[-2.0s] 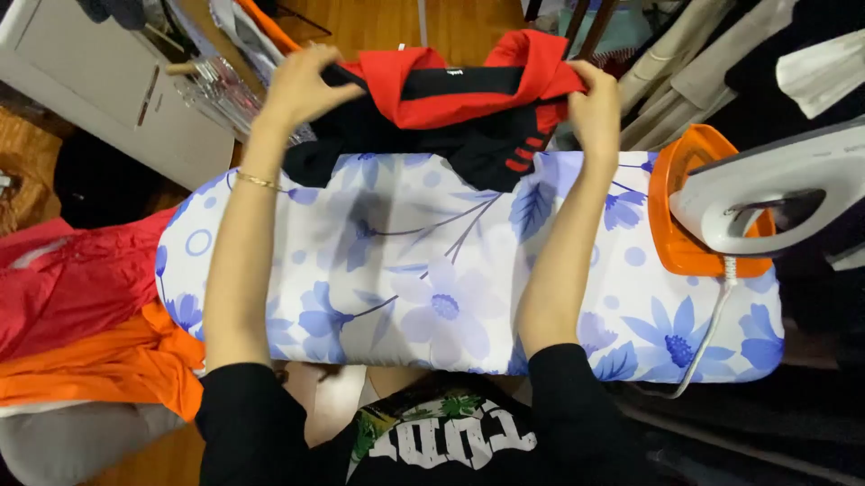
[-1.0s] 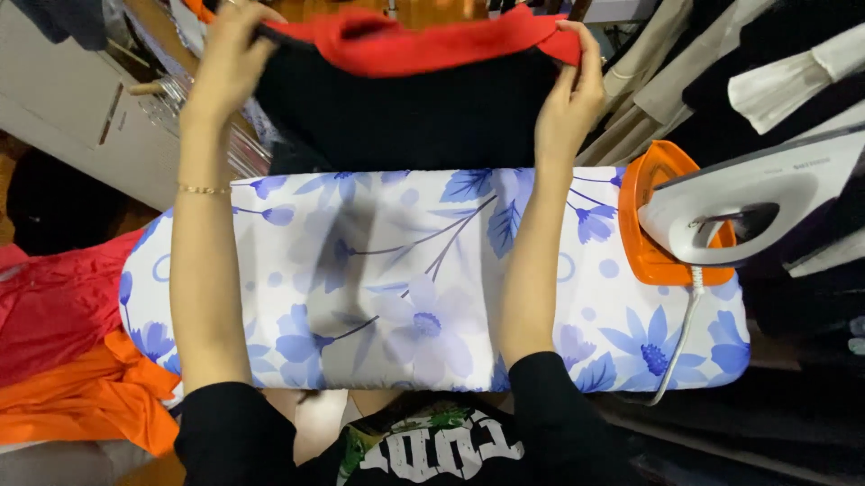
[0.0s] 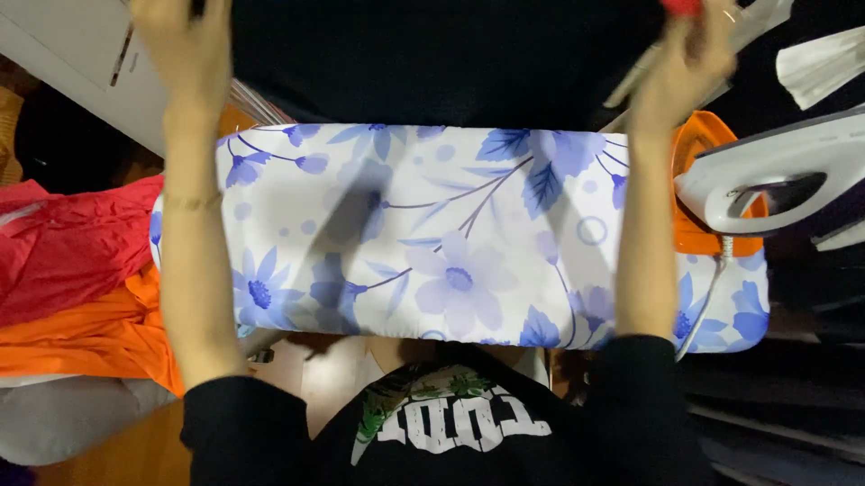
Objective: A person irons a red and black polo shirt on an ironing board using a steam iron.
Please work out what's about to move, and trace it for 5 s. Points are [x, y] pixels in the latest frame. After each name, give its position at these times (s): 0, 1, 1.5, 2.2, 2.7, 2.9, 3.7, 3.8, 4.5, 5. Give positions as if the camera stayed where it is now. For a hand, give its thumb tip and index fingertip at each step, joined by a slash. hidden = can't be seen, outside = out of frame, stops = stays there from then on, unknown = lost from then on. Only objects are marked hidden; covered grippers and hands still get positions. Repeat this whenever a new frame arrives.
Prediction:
red and black polo shirt: [426, 61] [458, 215] [440, 215] [420, 212] [417, 211] [413, 210] [318, 224] stops
right hand: [676, 11]/[660, 6] [614, 227]/[629, 203] [616, 237]/[607, 216] [581, 239]/[587, 219] [548, 246]/[554, 227] [534, 249]/[546, 229] [438, 273]/[435, 252] [438, 274]/[436, 254] [520, 157]/[543, 128] [537, 127]/[544, 106]

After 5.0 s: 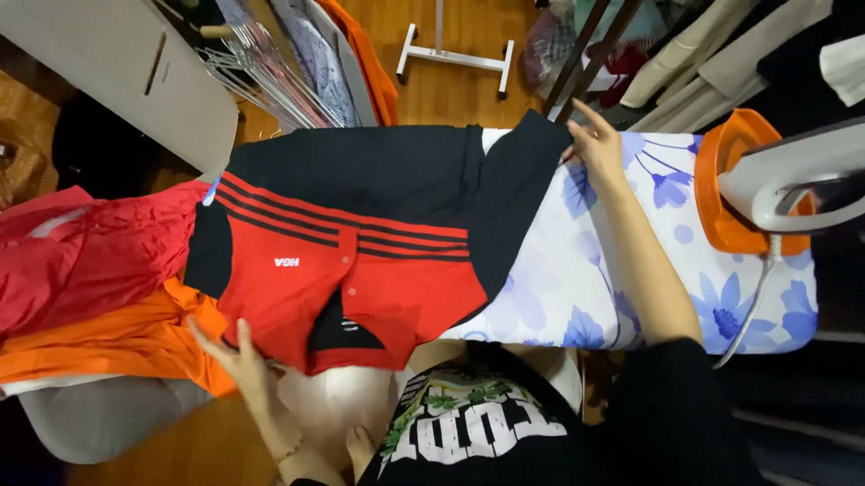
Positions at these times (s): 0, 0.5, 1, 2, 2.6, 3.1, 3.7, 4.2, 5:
red and black polo shirt: [354, 220] [347, 226] [350, 222] [346, 222] [348, 215] [339, 212] [343, 216] [342, 218] [340, 211]
left hand: [240, 321]/[189, 319] [199, 317]/[159, 314] [476, 293]/[490, 248] [389, 277]/[412, 247] [303, 236]/[326, 208] [340, 241]/[345, 228] [406, 235]/[399, 241] [409, 286]/[424, 255] [364, 230]/[380, 229]
right hand: [567, 123]/[574, 102] [565, 229]/[550, 215] [630, 181]/[640, 154] [667, 147]/[662, 135] [670, 193]/[675, 181] [685, 236]/[683, 224] [554, 224]/[569, 188] [518, 230]/[510, 222] [562, 243]/[563, 213]

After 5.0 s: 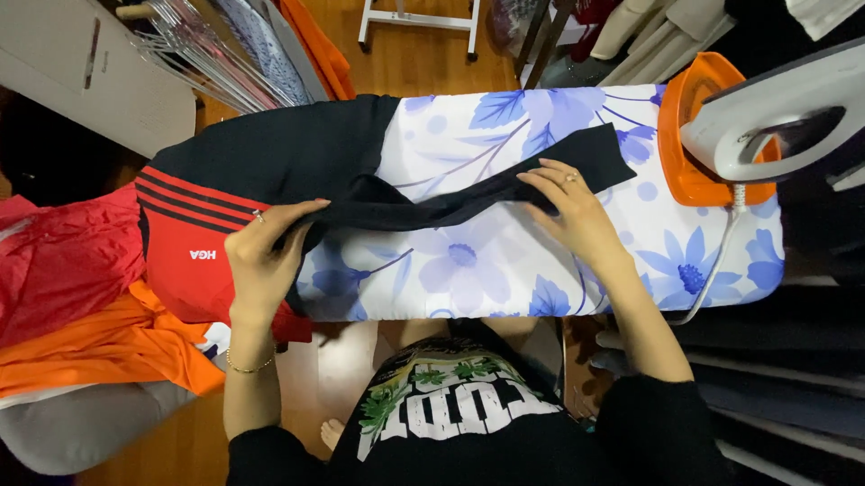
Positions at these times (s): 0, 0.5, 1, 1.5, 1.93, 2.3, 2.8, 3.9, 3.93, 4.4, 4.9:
red and black polo shirt: [281, 196] [282, 192] [284, 197] [295, 207] [288, 203] [273, 208] [272, 213] [281, 208] [281, 208] stops
left hand: [308, 214]/[323, 211] [280, 208]/[290, 204] [272, 217]/[275, 204] [359, 252]/[351, 210] [339, 260]/[315, 212] [316, 265]/[289, 213] [376, 325]/[360, 244] [425, 224]/[426, 186] [429, 231]/[428, 191] [416, 253]/[400, 202] [426, 275]/[384, 193]
right hand: [525, 208]/[523, 176] [647, 158]/[642, 157] [700, 148]/[662, 134] [643, 213]/[639, 177] [568, 221]/[597, 168] [545, 229]/[573, 174] [569, 234]/[592, 170] [472, 223]/[477, 182] [459, 228]/[458, 190] [590, 207]/[613, 176] [406, 237]/[399, 199]

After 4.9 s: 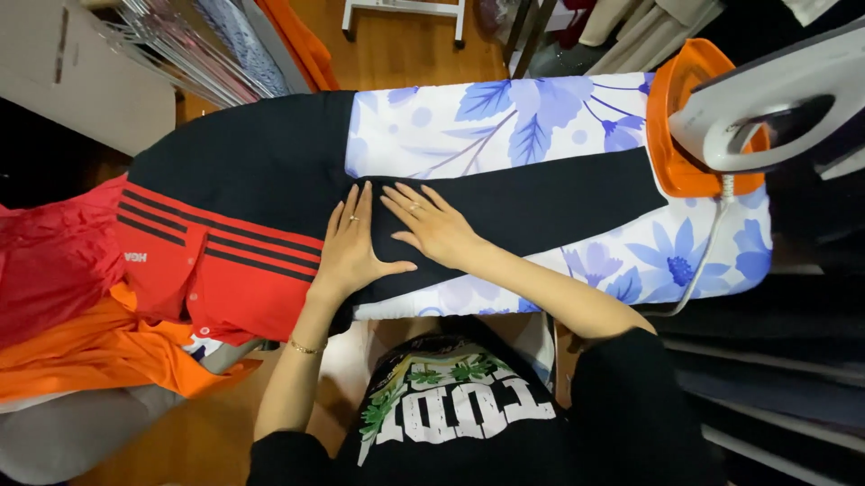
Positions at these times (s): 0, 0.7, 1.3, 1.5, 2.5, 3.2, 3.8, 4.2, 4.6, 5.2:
left hand: [415, 274]/[370, 190] [388, 199]/[382, 181] [404, 168]/[398, 167] [401, 165]/[395, 166] [431, 187]/[423, 170] [433, 154]/[432, 162] [431, 158]/[433, 147] [434, 159]/[439, 141] [394, 244]/[372, 188] [376, 246]/[360, 189]
right hand: [394, 236]/[385, 197] [586, 181]/[601, 157] [577, 161]/[578, 152] [590, 154]/[589, 150] [541, 161]/[537, 153] [524, 149]/[522, 147] [561, 154]/[572, 145] [585, 135]/[600, 107] [541, 208]/[576, 156] [563, 241]/[582, 162]

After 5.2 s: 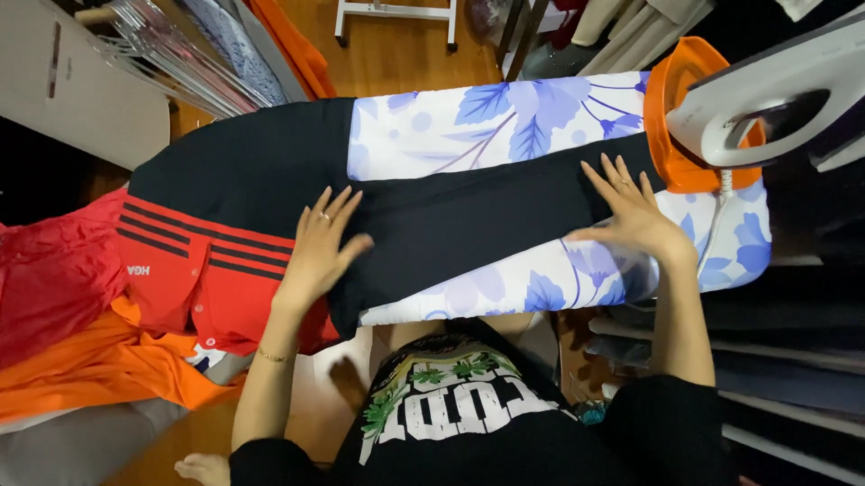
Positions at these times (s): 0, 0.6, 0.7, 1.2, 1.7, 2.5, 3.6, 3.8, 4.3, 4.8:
white and purple steam iron: [766, 100] [766, 100] [766, 100] [766, 100] [766, 100] [766, 100] [766, 100] [766, 100] [780, 95] [768, 76]
left hand: [380, 253]/[362, 196] [350, 181]/[349, 179] [355, 184]/[354, 176] [427, 244]/[416, 185] [430, 251]/[414, 183] [430, 259]/[406, 184] [400, 255]/[372, 198] stops
right hand: [566, 241]/[581, 163] [506, 219]/[523, 164] [505, 219]/[523, 162] [494, 226]/[492, 188] [499, 235]/[497, 199] [528, 206]/[553, 156] [553, 185]/[566, 147] [581, 175]/[590, 145] [800, 101]/[858, 118] [775, 91]/[824, 59]

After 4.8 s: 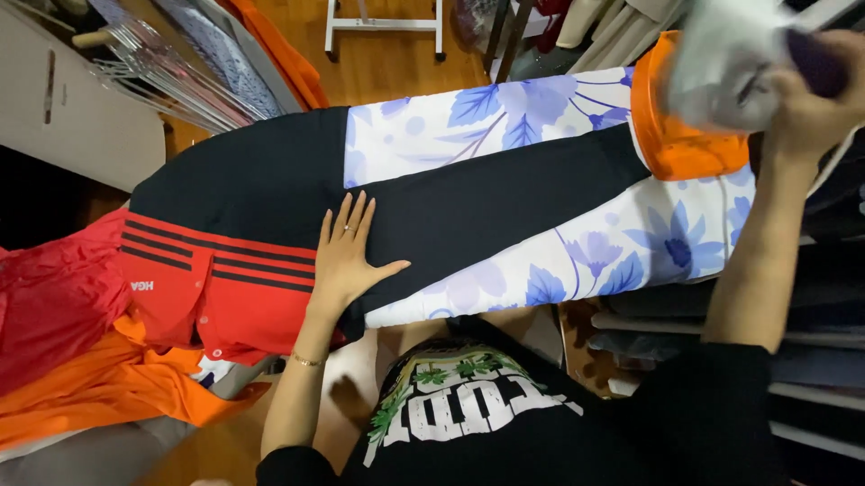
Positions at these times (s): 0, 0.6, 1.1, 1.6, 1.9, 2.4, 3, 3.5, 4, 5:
white and purple steam iron: [750, 65] [546, 177] [559, 173] [543, 179] [509, 198] [471, 202] [425, 214] [418, 228] [410, 241] [408, 243]
left hand: [408, 261]/[371, 199] [408, 269]/[373, 202] [408, 270]/[374, 203] [343, 233]/[338, 195] [326, 233]/[316, 200] [310, 224]/[309, 198] [315, 228]/[309, 198] [325, 238]/[306, 197] stops
right hand: [758, 79]/[802, 46] [505, 183]/[541, 156] [518, 182]/[550, 158] [500, 184]/[532, 160] [478, 208]/[500, 184] [434, 198]/[456, 178] [389, 200]/[403, 186] [378, 239]/[397, 206] [370, 245]/[384, 221] [364, 253]/[384, 225]

